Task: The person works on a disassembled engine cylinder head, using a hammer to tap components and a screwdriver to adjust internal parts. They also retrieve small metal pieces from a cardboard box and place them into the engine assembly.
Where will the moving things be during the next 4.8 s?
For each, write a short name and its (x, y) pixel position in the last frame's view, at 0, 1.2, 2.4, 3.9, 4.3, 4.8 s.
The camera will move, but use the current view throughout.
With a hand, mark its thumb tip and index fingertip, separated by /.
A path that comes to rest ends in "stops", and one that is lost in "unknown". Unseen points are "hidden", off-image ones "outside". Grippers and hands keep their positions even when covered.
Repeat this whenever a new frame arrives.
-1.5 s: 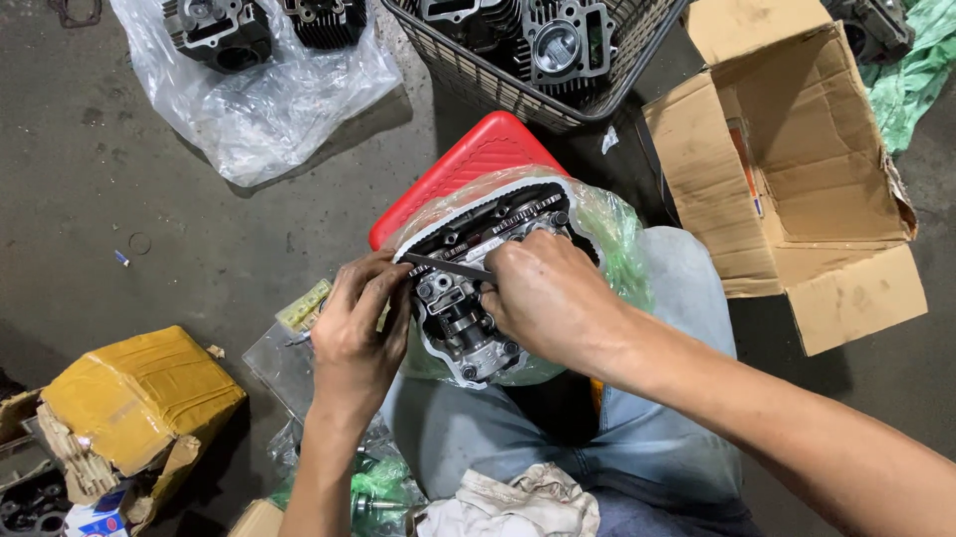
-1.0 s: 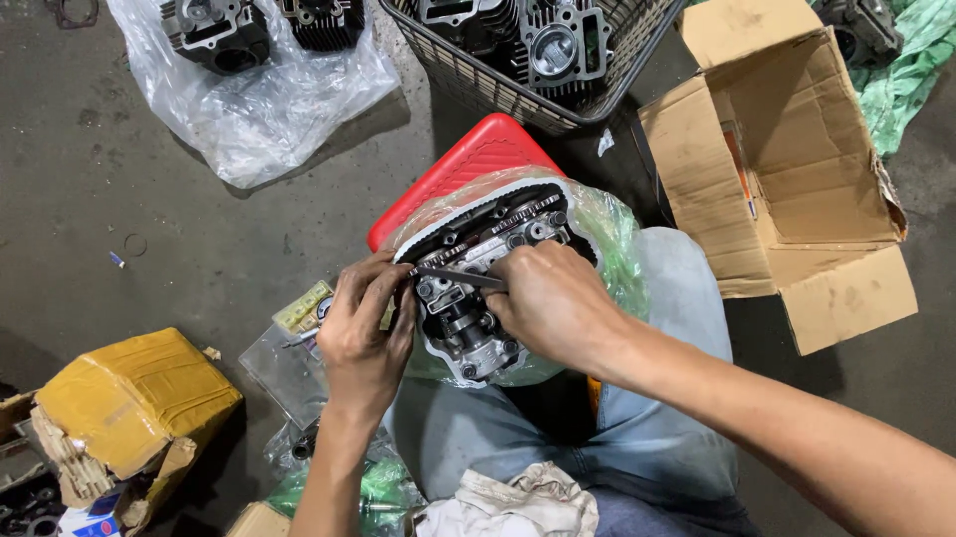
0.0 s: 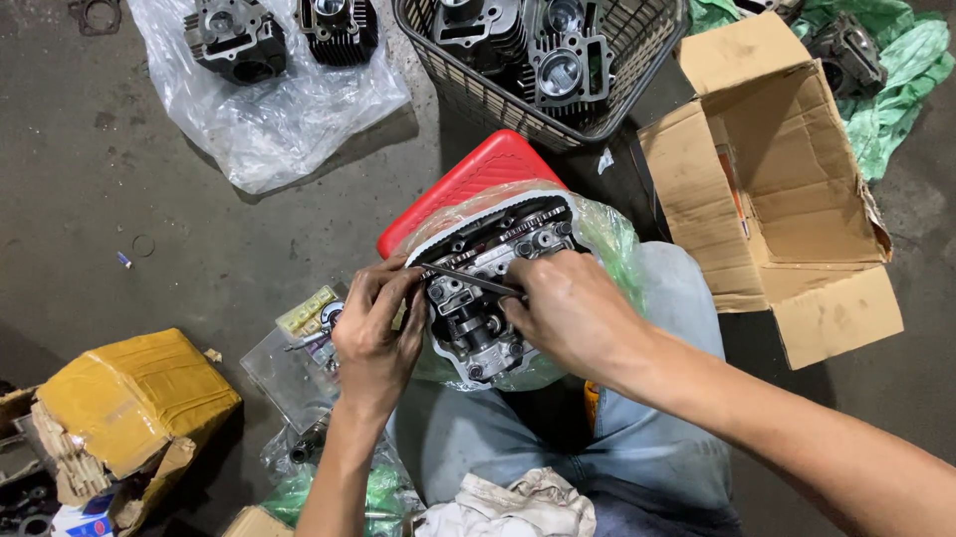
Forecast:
left hand: (416, 285)/(426, 271) (418, 280)/(425, 269) (445, 352)/(421, 314) (426, 293)/(427, 266) (428, 293)/(427, 266) (418, 282)/(429, 267)
right hand: (516, 306)/(520, 307) (507, 294)/(520, 305) (536, 307)/(562, 316) (525, 307)/(522, 297) (521, 308)/(512, 306) (511, 317)/(499, 310)

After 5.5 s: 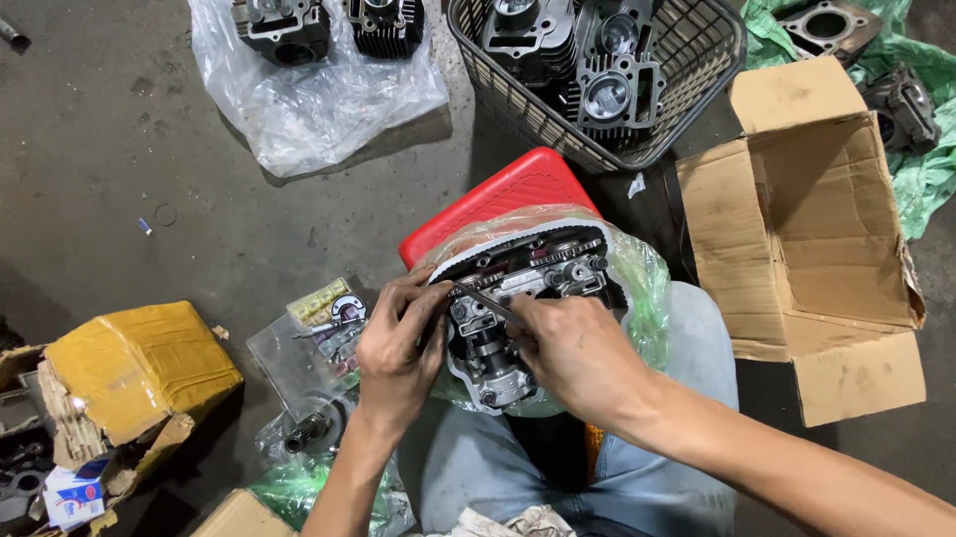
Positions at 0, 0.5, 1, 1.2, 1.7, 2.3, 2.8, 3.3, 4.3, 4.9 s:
metal feeler gauge with fanned blades: (509, 316) (518, 307) (522, 315) (517, 314) (519, 311) (507, 310) (589, 303) (686, 312) (706, 324) (714, 330)
left hand: (441, 299)/(452, 287) (440, 300)/(453, 287) (439, 301)/(453, 287) (440, 301)/(453, 287) (440, 298)/(451, 287) (441, 299)/(452, 288) (442, 297)/(454, 286) (539, 391)/(539, 373) (586, 372)/(593, 368) (586, 369)/(596, 374)
right hand: (531, 341)/(522, 338) (544, 338)/(536, 332) (542, 342)/(534, 337) (535, 342)/(530, 337) (533, 343)/(530, 338) (531, 336)/(526, 336) (579, 337)/(575, 321) (703, 276)/(656, 280) (710, 292)/(671, 292) (729, 276)/(725, 287)

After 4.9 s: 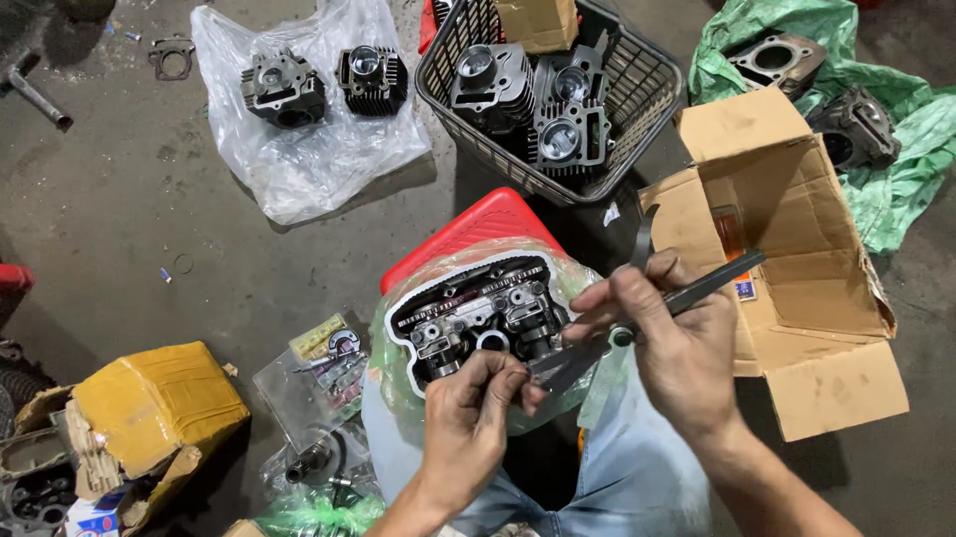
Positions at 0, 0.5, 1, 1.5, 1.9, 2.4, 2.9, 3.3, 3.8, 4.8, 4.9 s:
metal feeler gauge with fanned blades: (621, 334) (618, 338) (603, 338) (558, 318) (532, 319) (520, 316) (493, 306) (493, 309) (498, 314) (530, 319) (526, 319)
left hand: (517, 375)/(527, 380) (504, 372)/(509, 376) (479, 363)/(482, 361) (406, 326)/(404, 300) (409, 314)/(416, 304) (407, 311)/(413, 305) (405, 311)/(410, 305) (405, 312)/(411, 306) (407, 316)/(413, 307) stops
right hand: (623, 284)/(626, 295) (584, 361)/(583, 341) (571, 361)/(570, 349) (538, 328)/(550, 340) (510, 325)/(533, 351) (509, 324)/(519, 343) (487, 320)/(495, 320) (494, 337)/(490, 328) (491, 334)/(493, 330) (522, 347)/(524, 346) (517, 343)/(521, 346)

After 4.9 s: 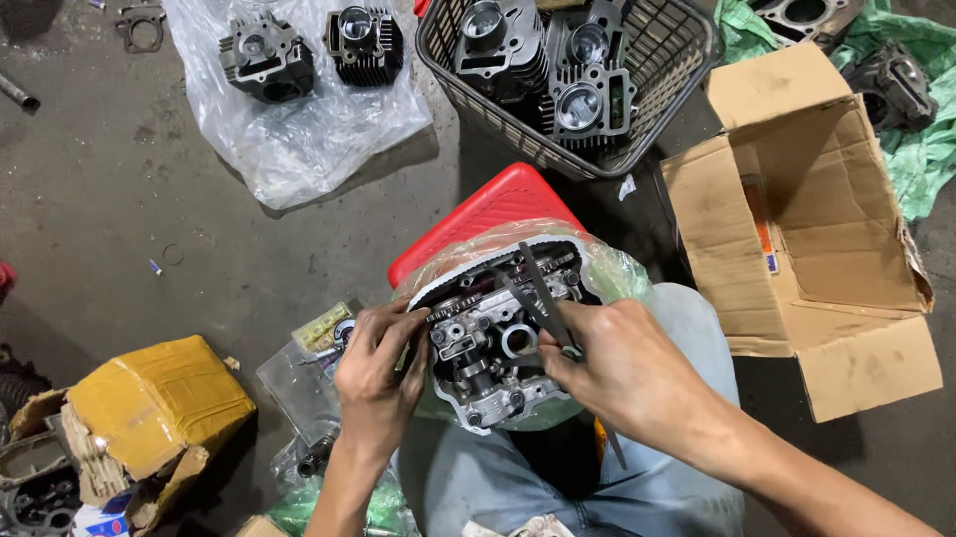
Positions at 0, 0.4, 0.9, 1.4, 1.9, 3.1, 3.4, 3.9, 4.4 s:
metal feeler gauge with fanned blades: (557, 328) (549, 329) (511, 317) (492, 327) (496, 322) (518, 308) (492, 312) (621, 316) (716, 323)
left hand: (428, 333)/(427, 313) (428, 334)/(428, 314) (427, 332)/(427, 312) (428, 336)/(426, 313) (425, 337)/(424, 313) (421, 332)/(427, 315) (419, 331)/(427, 314) (425, 341)/(423, 312) (426, 445)/(389, 408)
right hand: (550, 356)/(553, 357) (545, 356)/(545, 353) (540, 351)/(546, 346) (524, 356)/(508, 360) (519, 345)/(538, 346) (523, 329)/(531, 341) (505, 340)/(515, 345) (602, 344)/(602, 352) (709, 294)/(676, 301)

